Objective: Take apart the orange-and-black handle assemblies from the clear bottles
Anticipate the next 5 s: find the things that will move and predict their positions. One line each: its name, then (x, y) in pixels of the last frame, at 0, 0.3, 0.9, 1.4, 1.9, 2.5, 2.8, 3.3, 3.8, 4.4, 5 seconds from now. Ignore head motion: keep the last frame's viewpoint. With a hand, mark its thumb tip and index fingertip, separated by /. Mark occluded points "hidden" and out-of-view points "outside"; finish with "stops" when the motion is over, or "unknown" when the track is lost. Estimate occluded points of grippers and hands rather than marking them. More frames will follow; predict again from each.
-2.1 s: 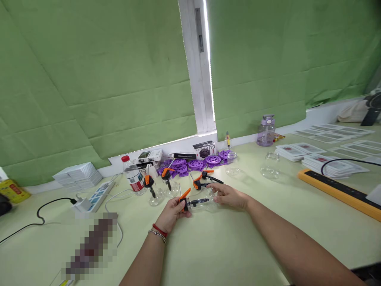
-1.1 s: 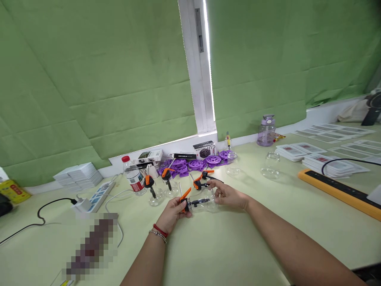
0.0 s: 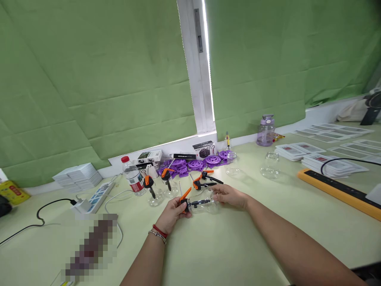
right hand: (213, 197)/(208, 191) (212, 196)/(207, 191) (217, 210)/(208, 188) (214, 202)/(207, 189) (213, 198)/(208, 189) (217, 210)/(208, 188) (216, 207)/(207, 188) (213, 201)/(207, 191) unknown

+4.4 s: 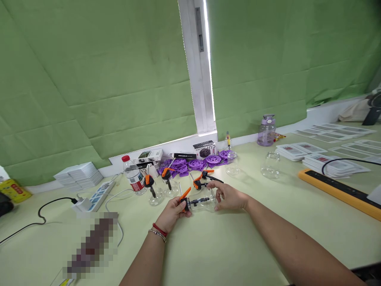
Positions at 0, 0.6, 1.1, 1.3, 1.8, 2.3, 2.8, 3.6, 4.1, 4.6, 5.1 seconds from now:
right hand: (216, 210)/(208, 188) (211, 198)/(209, 194) (212, 194)/(210, 194) (216, 209)/(208, 185) (215, 206)/(208, 189) (213, 201)/(209, 195) (212, 195)/(220, 201) (215, 210)/(207, 187) stops

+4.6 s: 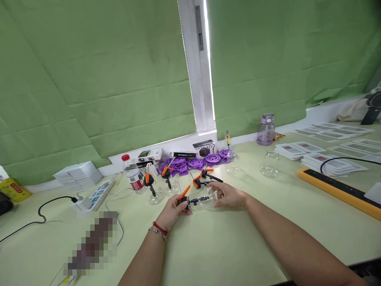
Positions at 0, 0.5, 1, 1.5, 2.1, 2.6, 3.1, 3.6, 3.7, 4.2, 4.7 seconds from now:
orange-and-black handle assembly: (188, 201) (188, 196) (187, 190) (185, 187) (181, 180) (181, 173) (180, 170) stops
clear bottle: (206, 199) (207, 198) (199, 205) (190, 202) (185, 193) (184, 187) (183, 181) stops
orange-and-black handle assembly: (199, 184) (199, 184) (199, 184) (199, 184) (199, 184) (199, 184) (199, 184) (199, 184) (197, 181) (200, 187) (192, 208)
left hand: (190, 202)/(190, 201) (189, 198)/(188, 193) (192, 200)/(179, 181) (193, 199)/(177, 180) (185, 193)/(180, 185) (184, 196)/(182, 185) (184, 200)/(186, 187) (184, 201)/(187, 188) (184, 201)/(187, 188) (186, 196)/(187, 189) (199, 202)/(197, 202)
right hand: (214, 207)/(206, 186) (216, 207)/(208, 187) (205, 217)/(199, 198) (200, 211)/(197, 198) (197, 213)/(189, 194) (192, 208)/(189, 187) (188, 200)/(187, 182) (191, 194)/(190, 180) (197, 189)/(196, 178) (209, 190)/(206, 187) (206, 216)/(200, 211)

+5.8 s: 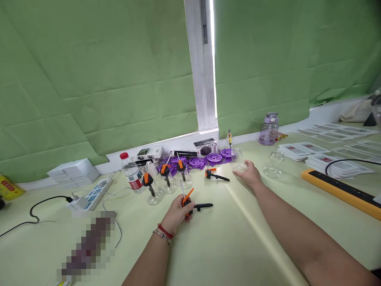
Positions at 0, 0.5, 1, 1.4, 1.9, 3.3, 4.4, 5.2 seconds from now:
orange-and-black handle assembly: (191, 204) (187, 199) (186, 198) (189, 201) (194, 205) (190, 204) stops
clear bottle: (239, 162) (225, 167) (227, 195) (221, 196) (217, 200) (208, 202) stops
left hand: (196, 201)/(191, 202) (186, 192)/(185, 198) (185, 192)/(183, 198) (189, 194)/(186, 199) (197, 202)/(193, 202) (183, 192)/(186, 199) stops
right hand: (234, 170)/(244, 161) (231, 170)/(229, 161) (233, 192)/(227, 182) (225, 196)/(219, 185) (222, 201)/(216, 188) (215, 212)/(210, 188) (218, 200)/(211, 191) (215, 187)/(213, 195)

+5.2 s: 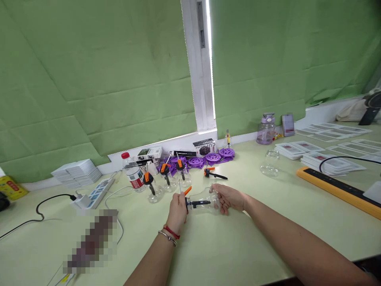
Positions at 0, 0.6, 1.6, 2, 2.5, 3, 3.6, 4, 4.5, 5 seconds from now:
right hand: (213, 184)/(211, 193) (212, 193)/(208, 190) (214, 198)/(209, 188) (217, 215)/(209, 188) (211, 191)/(210, 194) (212, 194)/(206, 192) (211, 186)/(210, 195) (213, 187)/(208, 189) (212, 192)/(210, 198) (213, 187)/(206, 181)

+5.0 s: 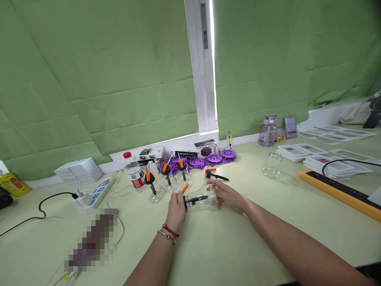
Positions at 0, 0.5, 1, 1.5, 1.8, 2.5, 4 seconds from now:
right hand: (214, 187)/(207, 182) (213, 192)/(210, 199) (214, 189)/(207, 180) (213, 193)/(207, 188) (214, 186)/(209, 192) (212, 188)/(208, 195) (213, 190)/(208, 191)

